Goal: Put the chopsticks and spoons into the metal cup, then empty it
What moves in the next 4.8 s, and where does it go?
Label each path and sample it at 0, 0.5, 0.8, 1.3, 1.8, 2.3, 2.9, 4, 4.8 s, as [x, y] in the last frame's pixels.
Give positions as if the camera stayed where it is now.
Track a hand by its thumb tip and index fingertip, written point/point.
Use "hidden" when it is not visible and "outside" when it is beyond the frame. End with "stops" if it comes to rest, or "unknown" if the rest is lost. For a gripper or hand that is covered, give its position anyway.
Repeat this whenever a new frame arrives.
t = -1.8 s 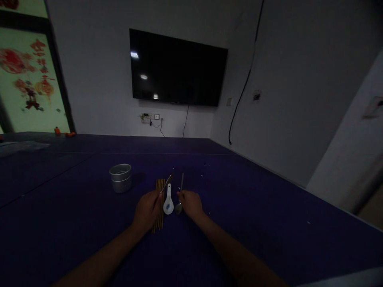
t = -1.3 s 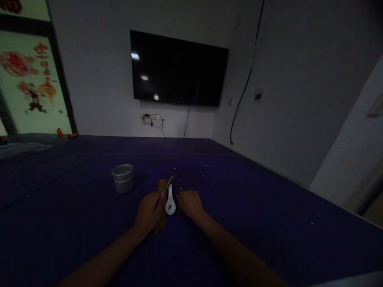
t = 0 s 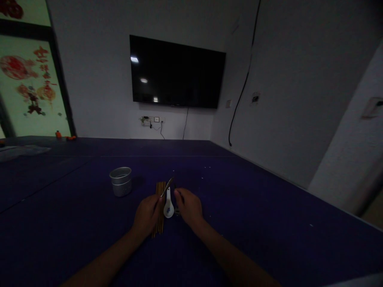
larger metal spoon: [164, 192] [173, 197] [181, 192] [189, 181] [186, 195] [184, 197] stops
left hand: [163, 200]/[165, 204] [168, 208]/[170, 205] [167, 206]/[166, 208] [169, 207]/[166, 213] [168, 205]/[165, 214] [168, 205]/[165, 215] [167, 205]/[165, 213] [166, 204]/[163, 212] [141, 183]/[120, 174]
right hand: [176, 193]/[173, 193] [173, 195]/[173, 202] [184, 187]/[181, 196] [186, 186]/[182, 192] [185, 198]/[185, 201] [184, 200]/[184, 204] [185, 201]/[186, 202] [184, 198]/[186, 204] [184, 196]/[184, 202]

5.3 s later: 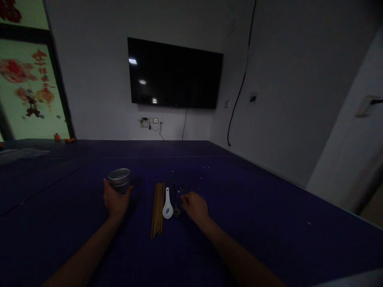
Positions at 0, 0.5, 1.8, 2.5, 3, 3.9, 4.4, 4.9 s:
metal cup: [120, 181] hidden [197, 186] stops
right hand: [183, 197]/[183, 202] [184, 195]/[183, 197] [190, 187]/[204, 177] [191, 186]/[209, 176] [188, 188]/[194, 175] [195, 185]/[198, 177] [192, 185]/[196, 177] [177, 208]/[171, 214]

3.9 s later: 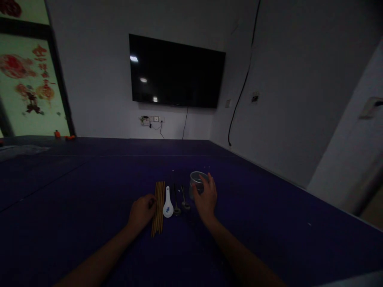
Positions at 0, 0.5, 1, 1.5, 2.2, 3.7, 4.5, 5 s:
left hand: [155, 203]/[157, 203] [154, 203]/[157, 203] [155, 206]/[157, 202] [155, 206]/[156, 205] [153, 205]/[150, 209] [156, 206]/[150, 213] stops
right hand: [195, 184]/[199, 176] [193, 185]/[196, 176] [178, 207]/[172, 213] [178, 211]/[171, 214] stops

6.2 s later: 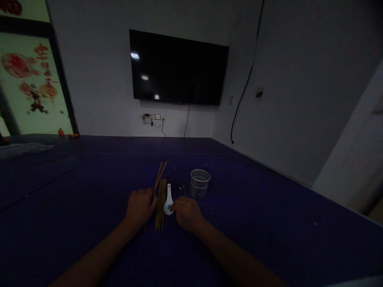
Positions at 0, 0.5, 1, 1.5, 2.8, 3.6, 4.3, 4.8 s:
pair of wooden chopsticks: [154, 191] [161, 191] [163, 191] [164, 194] [186, 196] [231, 169] [215, 170] [215, 171]
left hand: [154, 196]/[152, 199] [159, 198]/[157, 202] [161, 199]/[158, 203] [162, 201]/[159, 205] [170, 206]/[168, 209] [164, 199]/[162, 203] [165, 202]/[162, 208] [164, 202]/[162, 209]
right hand: [178, 210]/[171, 212] [177, 211]/[170, 212] [177, 211]/[169, 212] [177, 212]/[168, 213] [177, 195]/[173, 200] [226, 166]/[219, 169] [210, 169]/[205, 175] [208, 171]/[205, 172]

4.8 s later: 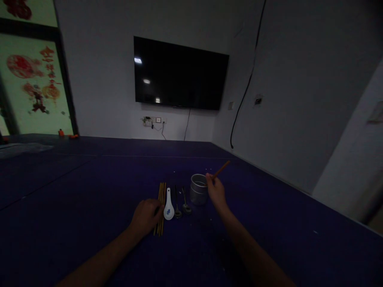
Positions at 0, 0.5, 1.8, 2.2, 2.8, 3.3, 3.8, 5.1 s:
right hand: [207, 175]/[205, 177] [222, 178]/[237, 169] [172, 226]/[165, 227] stops

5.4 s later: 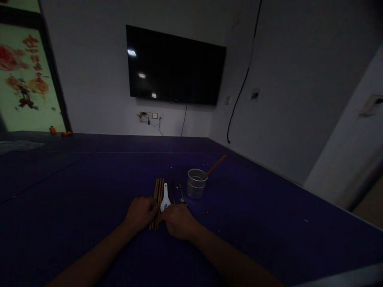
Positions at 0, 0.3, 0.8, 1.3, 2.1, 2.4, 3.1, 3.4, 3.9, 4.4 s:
pair of wooden chopsticks: [154, 203] [155, 203] [154, 203] [154, 203] [154, 203] [154, 203] [152, 203] [151, 202] [147, 202] [150, 200]
left hand: [157, 205]/[154, 211] [157, 205]/[153, 212] [157, 205]/[153, 211] [157, 205]/[153, 211] [157, 205]/[153, 212] [157, 206]/[153, 211] [155, 205]/[150, 210] [154, 206]/[148, 208] [149, 208]/[144, 209] [145, 206]/[144, 210]

